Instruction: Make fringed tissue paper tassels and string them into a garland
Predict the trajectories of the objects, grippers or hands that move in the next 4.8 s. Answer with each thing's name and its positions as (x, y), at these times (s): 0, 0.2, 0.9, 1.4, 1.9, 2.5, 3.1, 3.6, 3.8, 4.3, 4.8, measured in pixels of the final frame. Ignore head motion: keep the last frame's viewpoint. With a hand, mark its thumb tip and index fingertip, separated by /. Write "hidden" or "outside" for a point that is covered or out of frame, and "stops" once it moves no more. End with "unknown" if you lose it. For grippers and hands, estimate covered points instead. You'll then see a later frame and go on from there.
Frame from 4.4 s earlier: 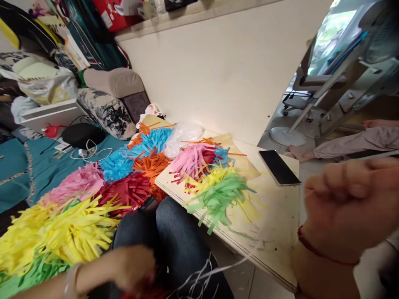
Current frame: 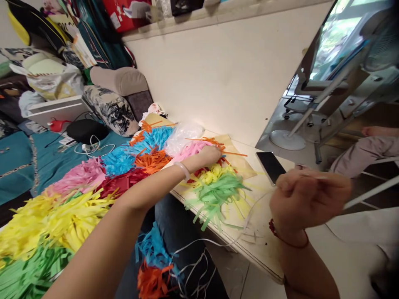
red tissue paper tassel: (214, 150) (214, 150) (204, 145) (214, 150) (230, 180) (230, 176) (223, 189) (190, 210) (183, 222) (158, 272) (158, 272)
pink tissue paper tassel: (189, 151) (189, 151) (189, 151) (189, 151) (189, 151) (189, 151) (189, 151) (189, 151) (189, 151) (188, 158) (201, 133)
white garland ribbon: (209, 245) (221, 247) (216, 246) (211, 246) (216, 257) (213, 257) (206, 253) (251, 213) (241, 220) (214, 242) (205, 252)
left hand: (214, 158)/(218, 160) (218, 160)/(220, 160) (205, 134)/(205, 132) (210, 134)/(203, 134) (231, 186)/(228, 182) (228, 186)/(231, 179) (221, 181)/(228, 175) (185, 219)/(194, 212) unknown
right hand: (307, 177)/(308, 180) (296, 173)/(295, 178) (242, 166)/(241, 164) (237, 171)/(233, 172) (237, 189)/(237, 194) (236, 187)/(236, 189) (228, 183)/(228, 185) (343, 173)/(322, 183) unknown

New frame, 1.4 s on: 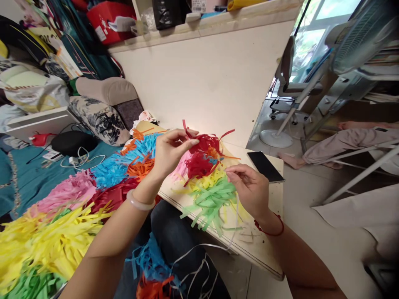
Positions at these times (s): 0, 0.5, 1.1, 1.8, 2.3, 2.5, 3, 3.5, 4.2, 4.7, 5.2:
red tissue paper tassel: (202, 154) (223, 182) (223, 178) (216, 191) (186, 215) (180, 229) (156, 283) stops
pink tissue paper tassel: (181, 168) (181, 168) (181, 168) (181, 168) (181, 168) (181, 168) (182, 164) (191, 139) (213, 202) (210, 200) (212, 197)
white garland ribbon: (209, 249) (213, 259) (211, 259) (204, 257) (244, 211) (235, 220) (210, 245) (202, 256) (203, 275) stops
left hand: (200, 139)/(194, 139) (224, 187)/(220, 184) (221, 188)/(223, 181) (214, 183)/(220, 177) (181, 225)/(190, 217) unknown
right hand: (228, 172)/(225, 173) (229, 190)/(229, 195) (228, 188)/(228, 190) (221, 185)/(221, 186) (318, 166)/(303, 178) unknown

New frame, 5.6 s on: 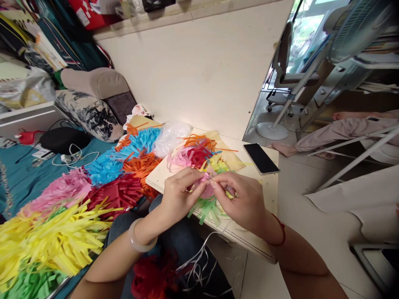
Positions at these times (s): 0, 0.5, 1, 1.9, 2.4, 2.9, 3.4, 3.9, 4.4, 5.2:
pink tissue paper tassel: (206, 187) (208, 186) (213, 186) (202, 172) (154, 181) (147, 276) stops
green tissue paper tassel: (208, 208) (208, 208) (208, 208) (208, 208) (208, 208) (215, 188) (209, 177) (141, 199) hidden hidden
white garland ribbon: (199, 260) (200, 259) (202, 260) (201, 258) (202, 262) (204, 266) (210, 249) (170, 271) (167, 270) (169, 267)
left hand: (206, 181)/(209, 178) (207, 182)/(213, 164) (208, 184)/(217, 171) (206, 181)/(216, 173) (146, 202)/(153, 197) (213, 201)/(216, 203) (221, 153)/(221, 149) (183, 170)/(187, 169) (183, 173)/(186, 171) (183, 175)/(176, 152)
right hand: (214, 181)/(214, 185) (217, 181)/(217, 186) (219, 181)/(219, 186) (213, 180)/(211, 175) unknown

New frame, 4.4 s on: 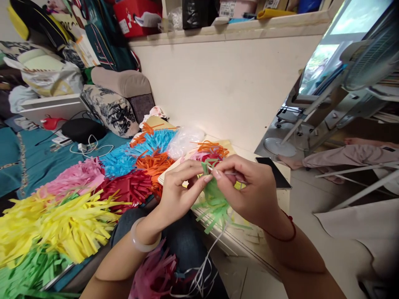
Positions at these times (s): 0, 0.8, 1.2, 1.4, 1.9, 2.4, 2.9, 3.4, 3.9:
green tissue paper tassel: (214, 194) (221, 194) (221, 196) (222, 191) (226, 195) (236, 202) (236, 205) stops
white garland ribbon: (203, 266) (208, 263) (208, 264) (211, 265) (211, 265) stops
left hand: (211, 178)/(213, 176) (212, 180)/(211, 157) (213, 181)/(214, 176) (213, 179)/(221, 180) (214, 175)/(211, 171) (213, 184)/(208, 150) (214, 184)/(214, 160) stops
right hand: (218, 171)/(217, 179) (221, 170)/(220, 178) (208, 172)/(207, 168) (212, 168)/(213, 167) (209, 169)/(213, 168) (224, 168)/(223, 178) (223, 173)/(220, 185) (224, 173)/(222, 183) (224, 173)/(224, 182)

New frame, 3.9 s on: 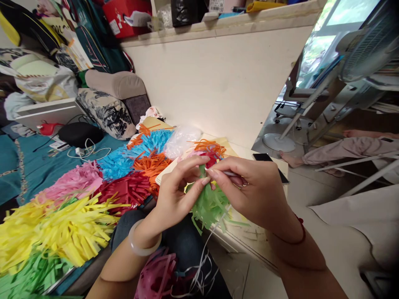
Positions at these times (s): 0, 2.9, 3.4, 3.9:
green tissue paper tassel: (209, 203) (161, 246) stops
white garland ribbon: (203, 266) (227, 240) (233, 241) (216, 260)
left hand: (206, 181)/(207, 158) (226, 153)/(225, 155) (226, 150)/(224, 146) (226, 165)/(229, 164)
right hand: (214, 171)/(214, 180) (303, 153)/(296, 158) (291, 153)/(282, 158) (266, 155)/(259, 158)

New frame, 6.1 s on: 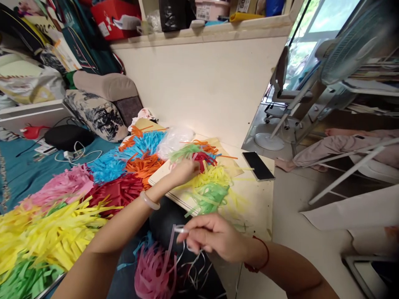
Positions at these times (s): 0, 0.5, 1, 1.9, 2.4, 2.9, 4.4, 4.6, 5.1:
yellow tissue paper tassel: (211, 175) (195, 155) (172, 168) (177, 198) (180, 191) (176, 200) (193, 211) (193, 210) (190, 199)
white garland ribbon: (192, 262) (181, 266) (174, 255) (174, 270) (176, 269) stops
left hand: (195, 171)/(196, 174) (189, 161)/(187, 161) (167, 172)/(178, 171) (174, 202)/(185, 197) (173, 206)/(177, 186) (179, 204)/(182, 197) (191, 202)/(191, 196) (191, 200)/(189, 196) (187, 199)/(186, 198)
right hand: (187, 232)/(176, 247) (182, 214)/(173, 223) (191, 186)/(186, 191) (197, 178)/(196, 180) (205, 173)/(205, 176) (200, 180)/(201, 184) (199, 208)/(197, 215) (197, 206)/(196, 213) (195, 202)/(199, 210)

